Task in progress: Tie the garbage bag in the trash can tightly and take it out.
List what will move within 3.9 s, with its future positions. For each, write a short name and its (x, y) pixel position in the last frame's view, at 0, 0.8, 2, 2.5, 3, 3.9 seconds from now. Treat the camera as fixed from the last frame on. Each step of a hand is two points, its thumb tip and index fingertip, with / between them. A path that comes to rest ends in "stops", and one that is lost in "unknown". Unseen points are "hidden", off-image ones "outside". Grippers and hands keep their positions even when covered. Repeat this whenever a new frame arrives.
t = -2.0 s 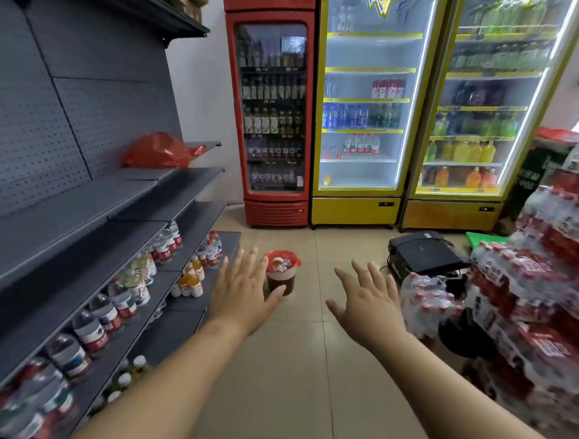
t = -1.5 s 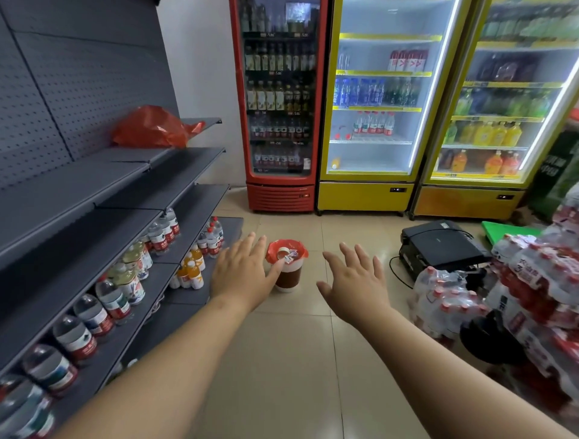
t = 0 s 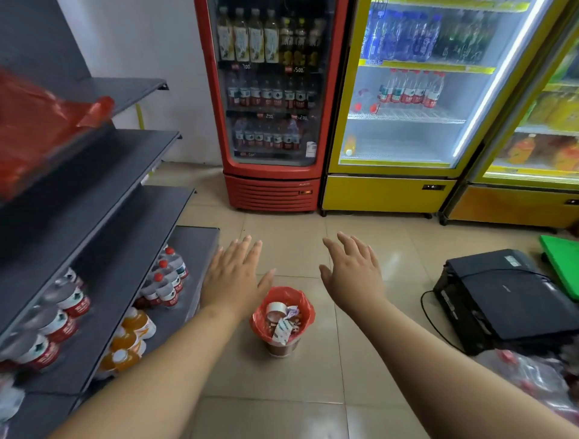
left hand: (274, 263)/(258, 232) (262, 232)/(250, 215) (279, 292)/(262, 286) (257, 310)/(250, 316) (252, 316)/(261, 322) (266, 306)/(262, 305)
right hand: (321, 261)/(326, 231) (297, 233)/(299, 218) (310, 276)/(304, 266) (303, 293)/(305, 295) (303, 291)/(302, 305) (301, 284)/(302, 286)

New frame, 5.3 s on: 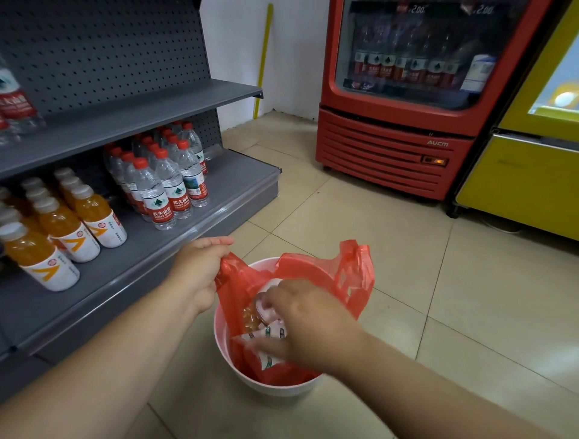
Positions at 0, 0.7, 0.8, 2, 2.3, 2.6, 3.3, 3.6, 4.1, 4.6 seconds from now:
filled red garbage bag: (285, 312) (286, 314) (285, 314) (288, 315) (285, 315) (283, 318) (287, 325) (287, 325) (287, 327) (289, 332)
white paper with green print: (268, 344) (274, 341) (273, 341) (269, 347) (266, 354) (268, 349) (287, 345) stops
left hand: (228, 250)/(235, 240) (232, 257)/(240, 246) (234, 258)/(243, 246) (247, 271)/(254, 240) (237, 274)/(248, 245) (226, 276)/(240, 250) (249, 283)/(261, 254) (257, 280)/(272, 250) (264, 263)/(280, 264) (310, 288)/(321, 293)
right hand: (247, 340)/(263, 303) (269, 320)/(269, 317) (263, 319)/(264, 321) (283, 323)/(268, 312) (272, 345)/(263, 329) (272, 334)/(284, 322) (264, 320)/(278, 319) (308, 243)/(318, 231) (320, 259)/(319, 264) (299, 262)/(289, 260)

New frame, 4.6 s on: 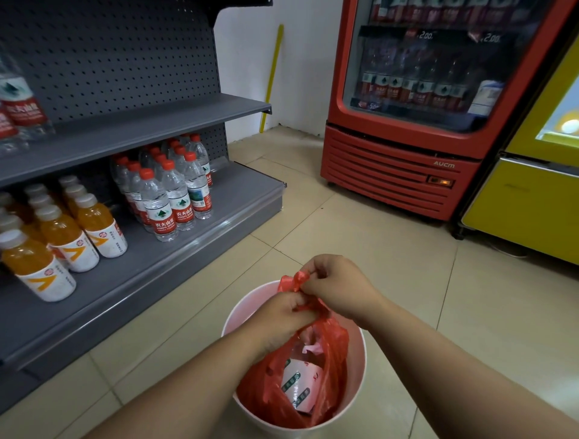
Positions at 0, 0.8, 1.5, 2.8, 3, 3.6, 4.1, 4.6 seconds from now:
filled red garbage bag: (295, 362) (291, 365) (288, 365) (294, 366) (294, 365) (301, 372) (298, 372) (297, 376)
left hand: (318, 313)/(329, 320) (292, 291)/(304, 297) (293, 308)/(298, 319) (258, 342)/(257, 341) (284, 301)/(287, 268) (316, 314)/(318, 309) (292, 313)/(304, 300) (295, 313)/(299, 314)
right hand: (307, 285)/(297, 283) (286, 345)/(281, 307) (309, 328)/(301, 299) (345, 322)/(346, 329) (324, 314)/(332, 321) (304, 316)/(309, 313) (317, 305)/(310, 310) (295, 331)/(302, 334)

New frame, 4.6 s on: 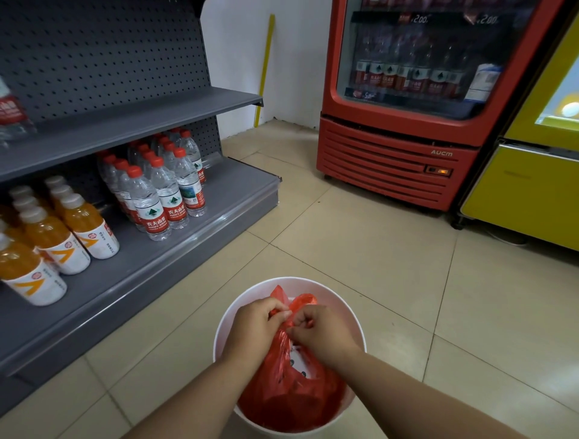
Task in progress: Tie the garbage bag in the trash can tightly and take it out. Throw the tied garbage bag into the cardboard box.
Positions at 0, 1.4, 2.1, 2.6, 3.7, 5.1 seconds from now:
filled red garbage bag: (291, 376) (285, 371) (282, 372) (288, 322) hidden hidden
left hand: (289, 311)/(292, 312) (268, 316)/(273, 317) (214, 341)/(221, 348) (226, 340)/(224, 358) unknown
right hand: (289, 329)/(295, 332) (287, 334)/(295, 337) (278, 319)/(275, 318) (280, 256)/(285, 250) unknown

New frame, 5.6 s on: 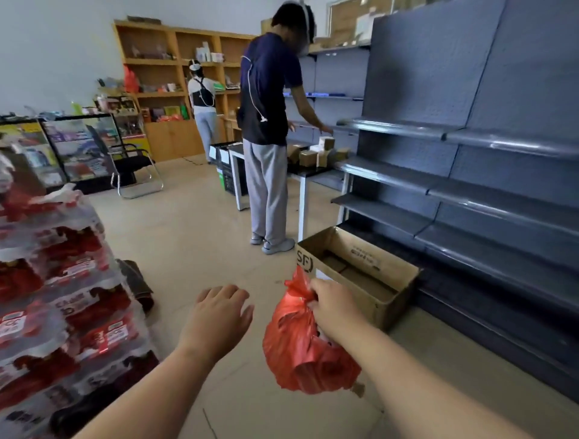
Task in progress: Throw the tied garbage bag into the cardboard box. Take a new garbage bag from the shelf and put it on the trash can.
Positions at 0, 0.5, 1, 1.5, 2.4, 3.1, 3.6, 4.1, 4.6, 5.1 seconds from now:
filled red garbage bag: (306, 344) (376, 299) (393, 256) (400, 228) (374, 253) (382, 261) (382, 261) (382, 261) hidden hidden
left hand: (250, 307)/(242, 308) (339, 251)/(333, 255) (365, 219)/(361, 218) (386, 205)/(385, 202) (365, 217)/(362, 217) (381, 179)/(378, 179) (402, 158)/(398, 156) (395, 152)/(388, 143) (372, 185)/(354, 177) (368, 289)/(338, 290)
right hand: (309, 296)/(307, 291) (388, 250)/(386, 248) (403, 215)/(403, 215) (408, 202)/(407, 201) (387, 229)/(381, 231) (396, 184)/(393, 181) (417, 156)/(418, 152) (405, 152)/(401, 145) (374, 181)/(364, 176) (344, 266)/(321, 262)

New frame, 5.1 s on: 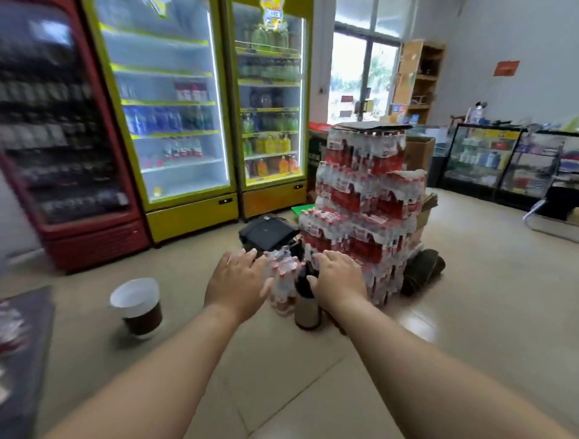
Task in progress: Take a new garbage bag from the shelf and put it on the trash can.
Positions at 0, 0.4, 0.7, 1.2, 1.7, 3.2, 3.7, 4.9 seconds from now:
left hand: (273, 272)/(266, 246) (130, 250)/(124, 231) (75, 239)/(63, 223) (43, 197)/(26, 188) outside outside outside outside
right hand: (311, 270)/(313, 255) (169, 247)/(175, 229) (110, 235)/(113, 220) (77, 193)/(72, 184) (30, 190)/(22, 182) outside outside (31, 171)/(27, 172)

